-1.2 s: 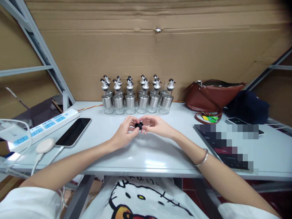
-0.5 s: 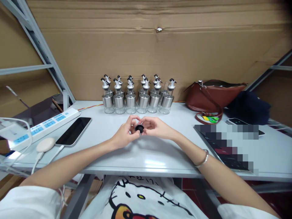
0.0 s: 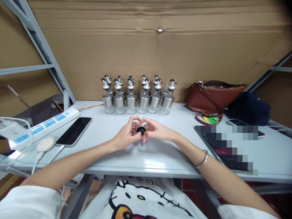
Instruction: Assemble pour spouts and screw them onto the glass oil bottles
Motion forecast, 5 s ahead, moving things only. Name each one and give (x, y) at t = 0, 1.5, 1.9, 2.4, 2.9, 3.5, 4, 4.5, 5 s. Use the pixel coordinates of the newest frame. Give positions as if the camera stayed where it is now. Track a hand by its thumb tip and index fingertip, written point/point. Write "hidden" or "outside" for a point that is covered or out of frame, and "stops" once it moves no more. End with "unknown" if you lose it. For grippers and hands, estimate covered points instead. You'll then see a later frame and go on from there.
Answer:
silver pour spout with black stopper: (141, 131) (142, 119) (140, 124) (138, 125) (139, 126) (138, 126) (136, 123) (133, 122) (133, 122)
black spout lever cap: hidden hidden hidden hidden (149, 123) (143, 127) (142, 125) stops
left hand: (141, 135)/(141, 123) (142, 129)/(138, 120) (141, 129)/(140, 121) (138, 125)/(138, 124) (142, 127)/(140, 121) (142, 125)/(139, 126) (138, 119)/(138, 124) (136, 122)/(137, 121) (138, 119)/(138, 121)
right hand: (144, 137)/(141, 128) (143, 127)/(148, 120) (142, 126)/(144, 123) (141, 128)/(140, 129) (152, 124)/(147, 122) (146, 127)/(143, 127) (142, 125)/(140, 123) (144, 126)/(141, 123) (142, 126)/(143, 128)

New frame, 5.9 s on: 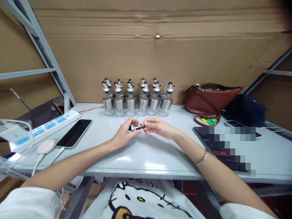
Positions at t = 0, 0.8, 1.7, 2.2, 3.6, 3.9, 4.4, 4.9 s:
left hand: (141, 130)/(139, 126) (141, 131)/(139, 127) (142, 132)/(140, 130) (141, 132)/(138, 130) (140, 131)/(138, 130) (141, 130)/(136, 130) (137, 128)/(132, 130) (136, 131)/(135, 132)

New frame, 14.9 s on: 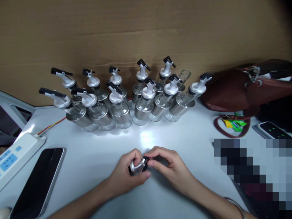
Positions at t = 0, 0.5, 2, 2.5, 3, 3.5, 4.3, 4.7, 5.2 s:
silver pour spout with black stopper: (136, 167) (136, 167) (137, 168) (138, 164) (141, 160) (140, 160) (140, 162) stops
black spout lever cap: (146, 164) (146, 163) (145, 163) (145, 158) (147, 153) (147, 153) (146, 156) (146, 159) (147, 155)
left hand: (151, 174)/(133, 167) (146, 171)/(133, 168) (150, 172)/(133, 168) (149, 171)/(139, 160) (146, 165)/(144, 142) (144, 164)/(144, 143) (144, 164)/(146, 143) (143, 165)/(148, 146) (149, 177)/(149, 147)
right hand: (145, 160)/(143, 160) (144, 163)/(140, 161) (146, 163)/(146, 162) (144, 166)/(142, 151) (145, 163)/(141, 146) (144, 163)/(141, 147) (145, 162)/(140, 152) (144, 163)/(141, 156) (145, 159)/(149, 156)

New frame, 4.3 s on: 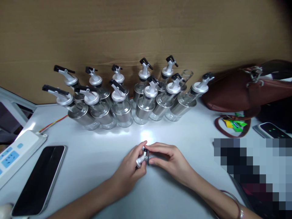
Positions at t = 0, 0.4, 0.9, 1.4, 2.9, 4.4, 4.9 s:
silver pour spout with black stopper: (141, 160) (141, 162) (143, 161) (143, 166) (196, 64) (194, 65) outside
black spout lever cap: (147, 155) (147, 157) (148, 154) (148, 163) (203, 54) (201, 54) outside
glass oil bottle with steel sleeve: (180, 91) (180, 91) (180, 91) (180, 91) (180, 91) (178, 91) (219, 66)
left hand: (144, 162)/(147, 142) (144, 163)/(149, 145) (150, 175)/(150, 146) (151, 172)/(147, 145) (139, 157)/(135, 143) (140, 155)/(138, 144) (141, 155)/(139, 144)
right hand: (146, 161)/(141, 150) (146, 161)/(142, 155) (146, 158)/(150, 154) (145, 169)/(145, 163) (203, 47)/(209, 53) (189, 64)/(188, 63) outside/(287, 0)

